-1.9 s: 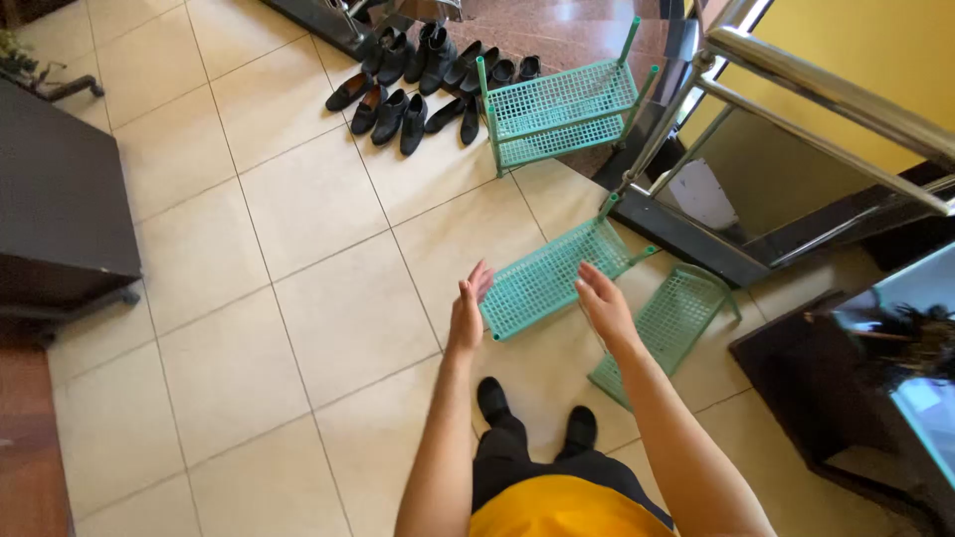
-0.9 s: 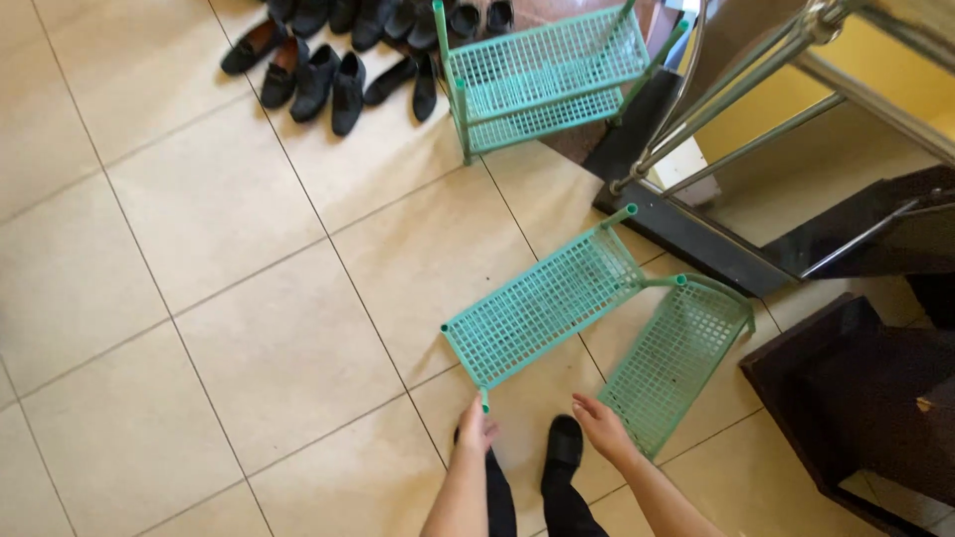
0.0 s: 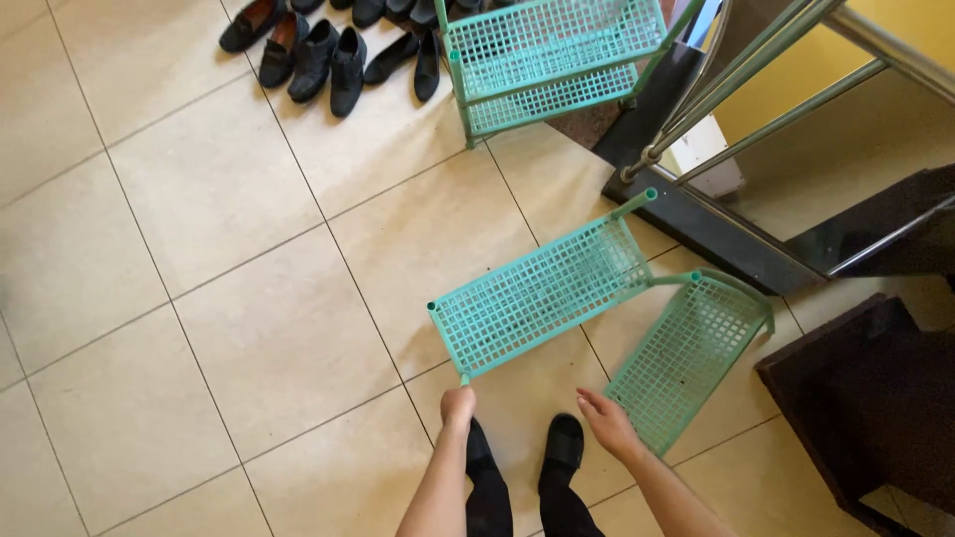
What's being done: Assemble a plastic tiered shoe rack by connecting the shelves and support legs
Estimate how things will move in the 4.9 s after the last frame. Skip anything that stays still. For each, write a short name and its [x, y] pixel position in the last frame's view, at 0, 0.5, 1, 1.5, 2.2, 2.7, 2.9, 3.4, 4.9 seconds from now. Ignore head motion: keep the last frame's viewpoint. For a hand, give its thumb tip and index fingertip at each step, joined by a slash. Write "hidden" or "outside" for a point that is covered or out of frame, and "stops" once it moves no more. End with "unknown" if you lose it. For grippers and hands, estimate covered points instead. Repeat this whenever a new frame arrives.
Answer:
turquoise two-tier rack section with three upright posts: [540, 297] [532, 307] [541, 309] [541, 306] [550, 223] [527, 243] [509, 246] [501, 146] outside
left hand: [466, 388]/[466, 398] [435, 387]/[429, 396] [434, 384]/[433, 393] [424, 381]/[424, 395] [361, 352]/[361, 362] [197, 458]/[238, 453] [152, 469]/[196, 463] [122, 325]/[163, 334] outside
right hand: [578, 400]/[575, 390] [691, 361]/[718, 350] [679, 406]/[687, 416] [700, 397]/[697, 393] [762, 342]/[773, 332] [794, 388]/[804, 379] [795, 390]/[808, 380] [815, 218]/[841, 203] outside

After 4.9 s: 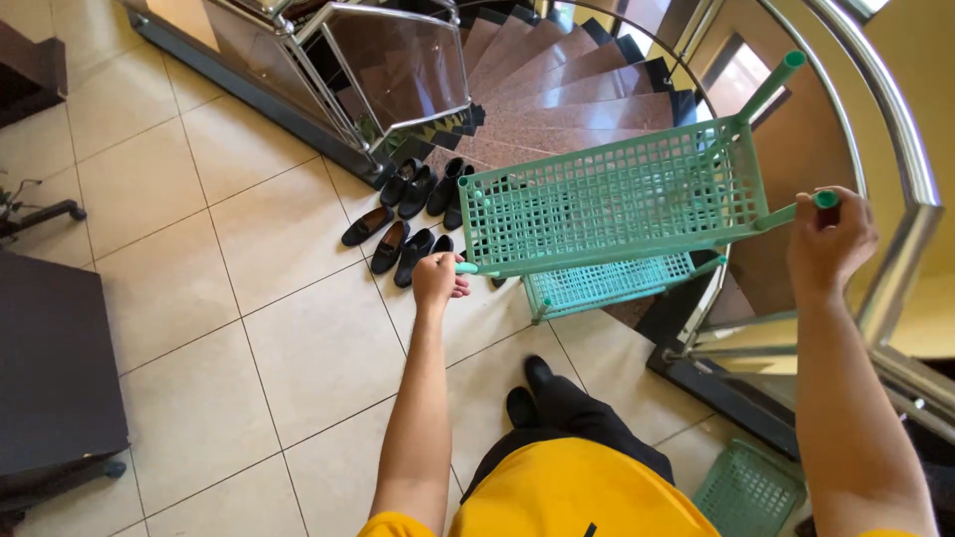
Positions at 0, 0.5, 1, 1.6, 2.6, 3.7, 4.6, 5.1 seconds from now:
turquoise two-tier rack section with three upright posts: [612, 198] [587, 103] [562, 54] [558, 7] [612, 13] [655, 23] outside [697, 17]
left hand: [449, 260]/[464, 264] [430, 174]/[445, 181] [415, 119]/[431, 125] [411, 83]/[430, 89] [475, 28]/[483, 41] [552, 3]/[558, 17] [546, 21]/[561, 28] [557, 83]/[565, 97]
right hand: [808, 197]/[821, 193] [778, 85]/[782, 73] [732, 52]/[732, 50] outside [754, 13]/[766, 7] [749, 28]/[764, 33] outside outside

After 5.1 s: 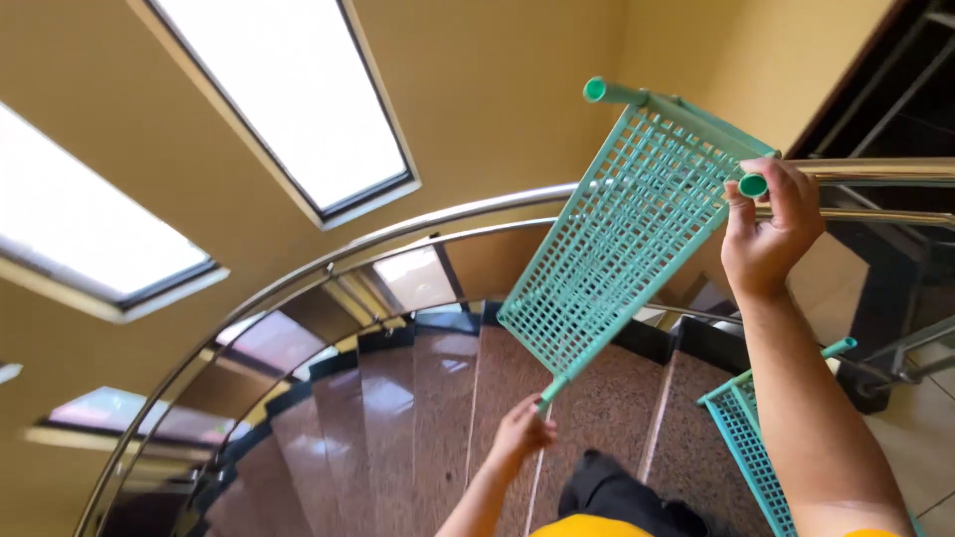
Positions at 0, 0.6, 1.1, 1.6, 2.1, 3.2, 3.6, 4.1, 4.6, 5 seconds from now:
turquoise two-tier rack section with three upright posts: [627, 234] [742, 224] [905, 288] outside outside outside outside outside outside outside
left hand: [536, 406]/[541, 396] [643, 403]/[660, 414] [786, 225]/[835, 207] outside outside outside/[949, 328] [922, 346]/[902, 335] [923, 354]/[903, 344] [896, 349]/[889, 343] [885, 331]/[872, 330]
right hand: [731, 176]/[743, 170] [894, 154]/[906, 146] outside outside outside outside outside outside outside outside

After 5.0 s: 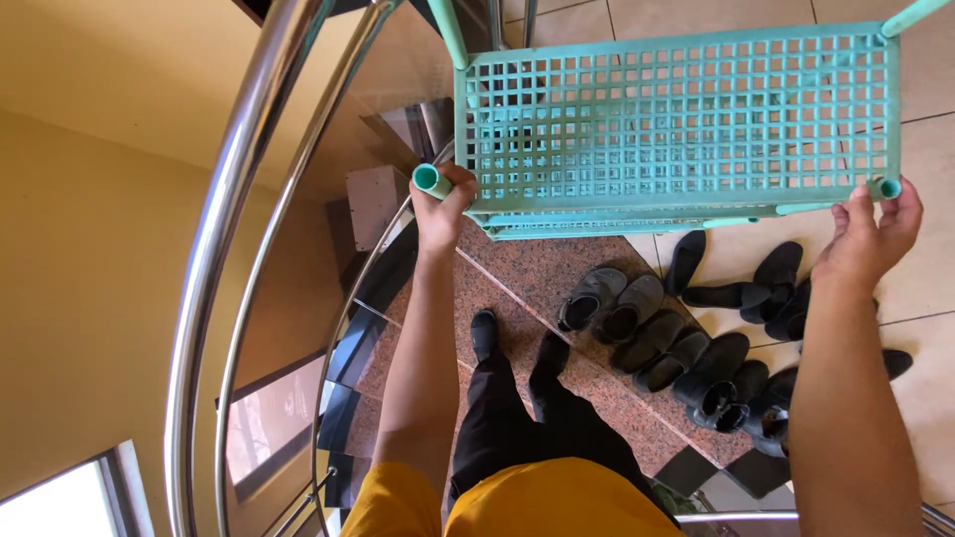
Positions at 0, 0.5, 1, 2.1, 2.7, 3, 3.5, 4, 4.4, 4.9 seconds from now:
turquoise two-tier rack section with three upright posts: [676, 128] [668, 134] [675, 147] [714, 141] [693, 156] [699, 159] [709, 163] [683, 156] [672, 134] [658, 121]
left hand: [472, 185]/[466, 194] [471, 190]/[469, 198] [473, 188]/[466, 186] [457, 169]/[449, 191] [448, 179]/[443, 202] [437, 170]/[434, 197] [447, 165]/[440, 193] [444, 166]/[441, 190] [448, 161]/[448, 181] [471, 166]/[465, 193]
right hand: [861, 190]/[895, 179] [851, 197]/[885, 189] [830, 212]/[868, 208] [810, 202]/[851, 197] [797, 210]/[814, 201] [801, 207]/[815, 199] [794, 217]/[808, 209] [784, 221]/[796, 213] [799, 213]/[799, 207] [820, 216]/[811, 212]

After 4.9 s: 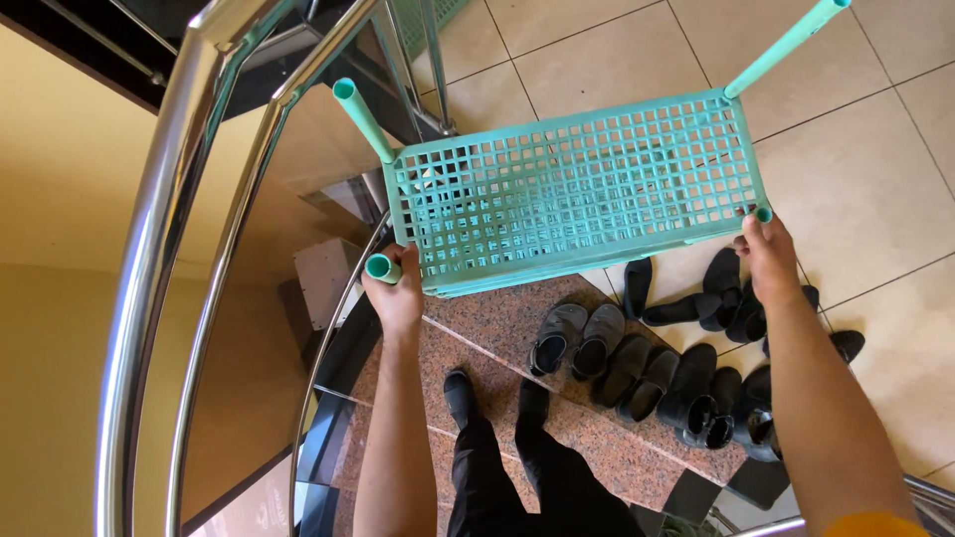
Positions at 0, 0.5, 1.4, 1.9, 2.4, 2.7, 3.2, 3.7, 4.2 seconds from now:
turquoise two-tier rack section with three upright posts: [573, 192] [578, 195] [615, 259] [602, 277] stops
left hand: [413, 245]/[413, 273] [432, 252]/[426, 279] [386, 270]/[380, 296] [413, 315]/[368, 291] [448, 305]/[393, 280] [460, 302]/[416, 263] [501, 280]/[461, 240] [501, 296]/[467, 261] [489, 311]/[448, 279]
right hand: [749, 214]/[740, 210] [748, 218]/[740, 214] [746, 223]/[736, 246] [753, 239]/[759, 229] [706, 283]/[732, 247] [707, 272]/[748, 235] [676, 307]/[721, 276] [674, 305]/[705, 269] [686, 334]/[694, 301]

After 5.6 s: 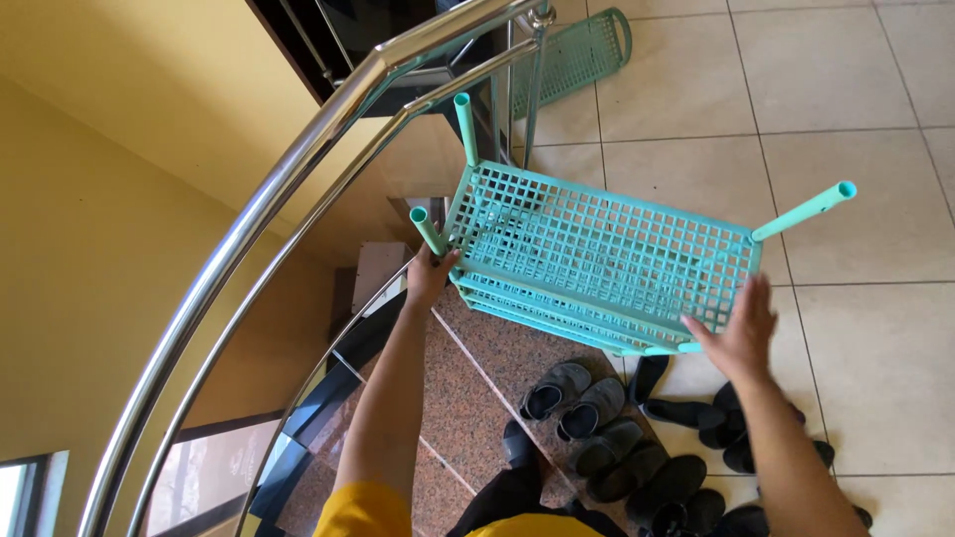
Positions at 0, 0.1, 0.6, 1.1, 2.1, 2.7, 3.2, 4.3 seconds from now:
turquoise two-tier rack section with three upright posts: [600, 254] [599, 253] [594, 267] [589, 256] [575, 235] [581, 232] stops
left hand: [462, 249]/[443, 241] [459, 255]/[441, 227] [461, 265]/[446, 247] [465, 271]/[447, 241] [539, 326]/[542, 279] [610, 356]/[627, 306] [619, 355]/[644, 305] [487, 288]/[465, 239]
right hand: [682, 319]/[748, 275] [654, 270]/[678, 240] [533, 203]/[537, 186] [569, 202]/[576, 181] [652, 201]/[658, 185] [739, 251]/[753, 224] [741, 240]/[776, 225] [672, 210]/[679, 185]

